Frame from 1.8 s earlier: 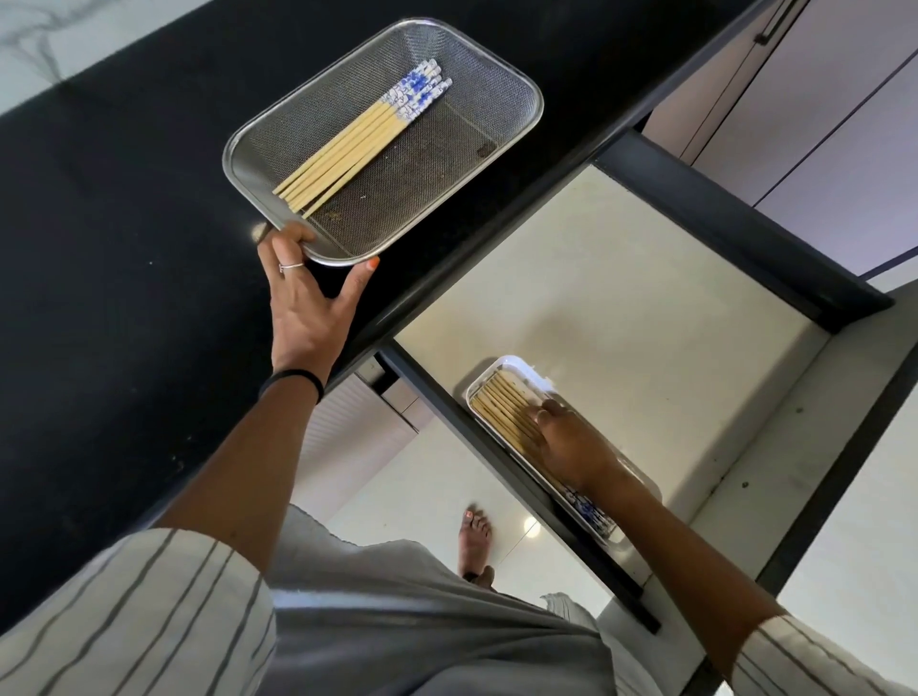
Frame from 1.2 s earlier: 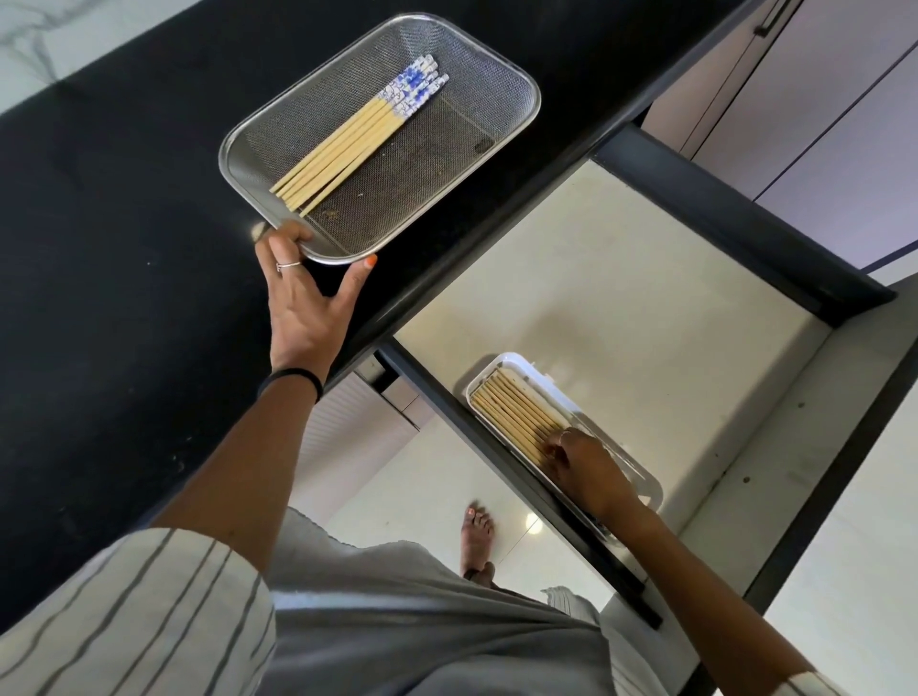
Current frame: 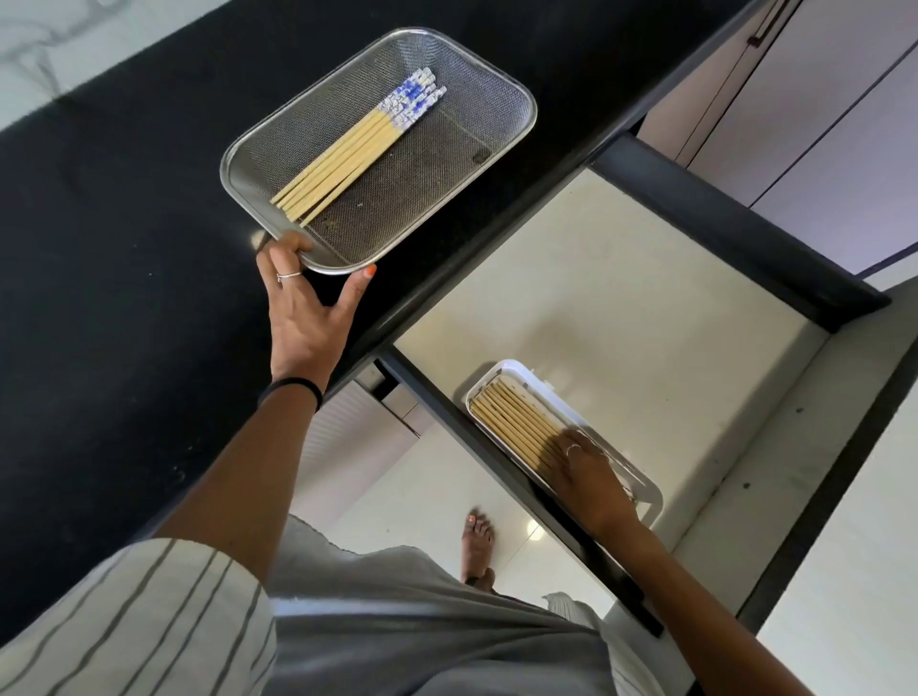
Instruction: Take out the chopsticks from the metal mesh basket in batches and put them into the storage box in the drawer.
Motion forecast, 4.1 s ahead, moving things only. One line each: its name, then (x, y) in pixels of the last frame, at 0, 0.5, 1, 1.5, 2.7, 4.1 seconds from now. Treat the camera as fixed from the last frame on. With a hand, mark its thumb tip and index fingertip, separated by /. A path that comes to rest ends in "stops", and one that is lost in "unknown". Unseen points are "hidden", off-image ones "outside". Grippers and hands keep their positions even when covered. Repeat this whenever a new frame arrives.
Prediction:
bunch of wooden chopsticks with blue-white ends: (364, 154) (364, 154) (364, 154) (349, 155) (357, 161) (514, 321)
left hand: (372, 268)/(315, 254) (370, 270)/(317, 248) (370, 272)/(318, 248) (369, 270)/(318, 247) (364, 269)/(317, 241) (358, 270)/(306, 237)
right hand: (551, 456)/(548, 449) (520, 297)/(507, 288) (384, 155)/(372, 146) (392, 178)/(355, 136) (387, 176)/(353, 134) (534, 347)/(505, 327)

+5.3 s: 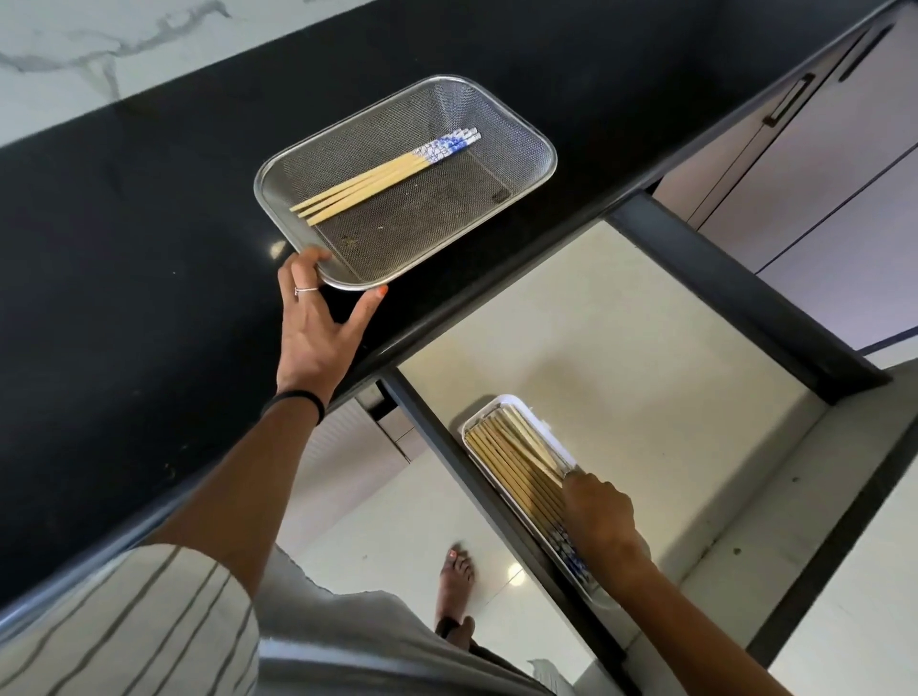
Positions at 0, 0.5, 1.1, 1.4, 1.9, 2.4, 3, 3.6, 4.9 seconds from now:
pile of wooden chopsticks with blue-white ends: (529, 491) (529, 491) (529, 491) (537, 487) stops
right hand: (570, 499)/(570, 475) (562, 512)/(561, 467) (575, 524)/(563, 466) (568, 550)/(564, 515) (575, 555)/(573, 529) (579, 550)/(575, 520) (582, 561)/(582, 516) (556, 543)/(556, 515) (569, 521)/(558, 491)

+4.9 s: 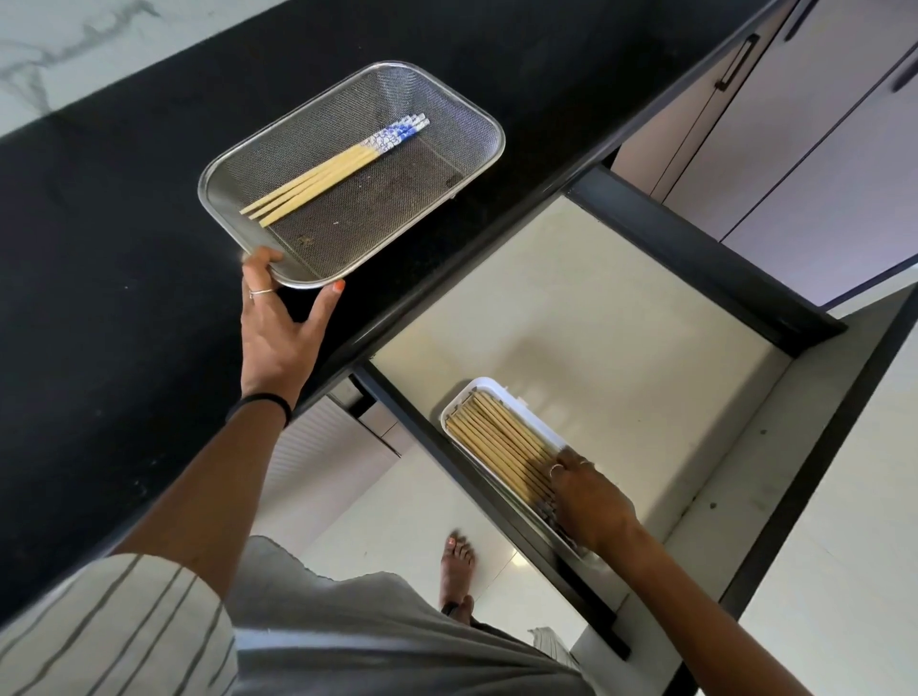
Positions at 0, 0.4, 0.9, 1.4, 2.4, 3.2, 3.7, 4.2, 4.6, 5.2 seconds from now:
bunch of wooden chopsticks with blue-white ends: (337, 168) (337, 168) (337, 168) (337, 168) (353, 154) (537, 383) (538, 461) (535, 465) hidden hidden
right hand: (552, 495)/(540, 467) (546, 504)/(525, 468) (538, 486)/(513, 460) (481, 300)/(469, 274) (375, 164)/(346, 137) (544, 400)/(527, 395) (542, 475)/(543, 466) (532, 477)/(532, 455) (541, 456)/(527, 445) (514, 502)/(509, 476)

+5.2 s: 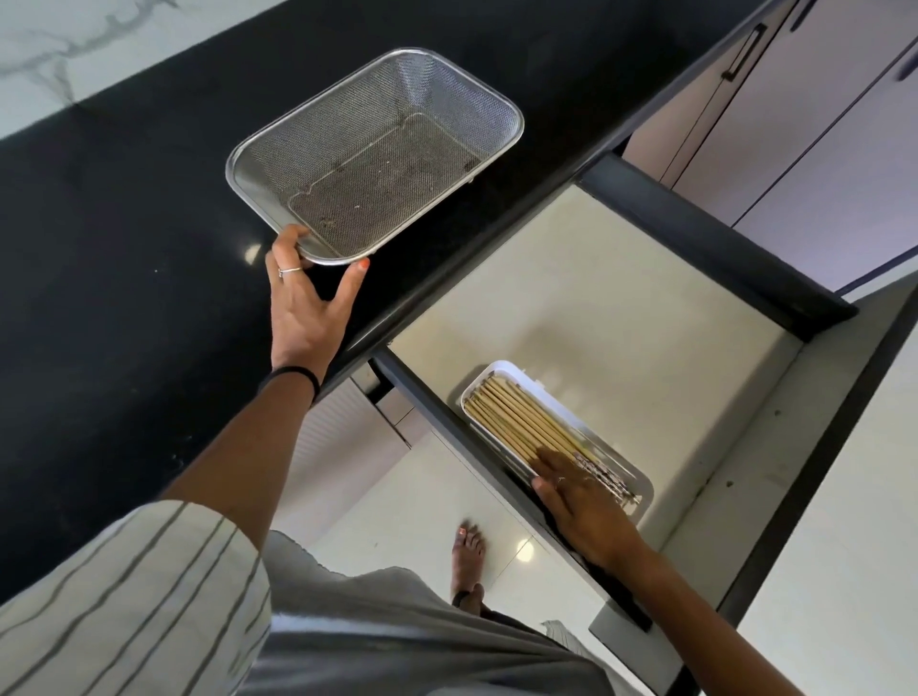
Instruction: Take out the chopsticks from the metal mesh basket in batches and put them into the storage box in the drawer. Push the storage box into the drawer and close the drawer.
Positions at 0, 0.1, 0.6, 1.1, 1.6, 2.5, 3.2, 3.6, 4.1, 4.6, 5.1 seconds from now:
white plastic storage box: (554, 449) (554, 449) (554, 449) (554, 449) (554, 449) (554, 449) (554, 449) (563, 460) (610, 503) (671, 487) (671, 487)
kitchen drawer with black sides: (607, 379) (607, 379) (607, 379) (607, 379) (607, 379) (607, 379) (607, 379) (607, 379) (607, 379) (607, 379) (637, 349)
left hand: (362, 264)/(311, 234) (362, 266)/(310, 235) (360, 264)/(310, 232) (361, 264)/(311, 234) (362, 261)/(311, 233) (362, 260)/(311, 234) (345, 269)/(268, 213) (355, 370)/(288, 314) (529, 429)/(468, 372) (743, 470)/(657, 431) (815, 562)/(686, 498)
right hand: (536, 480)/(528, 456) (543, 473)/(540, 451) (551, 461)/(545, 446) (539, 479)/(532, 461) (541, 474)/(539, 446) (544, 489)/(543, 447) (543, 477)/(548, 439) (548, 476)/(551, 456) (591, 473)/(587, 449) (726, 493)/(690, 450) (788, 540)/(717, 480)

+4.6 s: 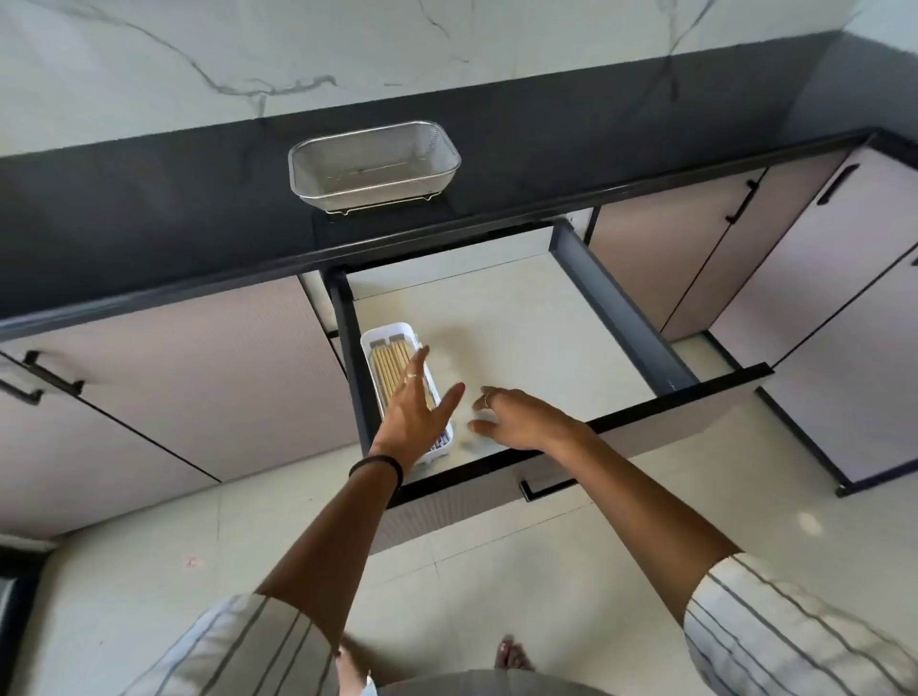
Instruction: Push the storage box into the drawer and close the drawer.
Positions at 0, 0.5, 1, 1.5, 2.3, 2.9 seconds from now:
kitchen drawer with black sides: (509, 352) (507, 353) (493, 326) (474, 278) (470, 278) (453, 303)
left hand: (460, 386)/(424, 346) (475, 463)/(442, 420) (459, 417)/(426, 377) (420, 362)/(406, 309) (382, 360)/(385, 311) (362, 301)/(376, 263)
right hand: (468, 424)/(476, 404) (484, 463)/(487, 435) (469, 417)/(470, 398) (436, 334)/(443, 324) (419, 309)/(451, 273) (415, 289)/(436, 264)

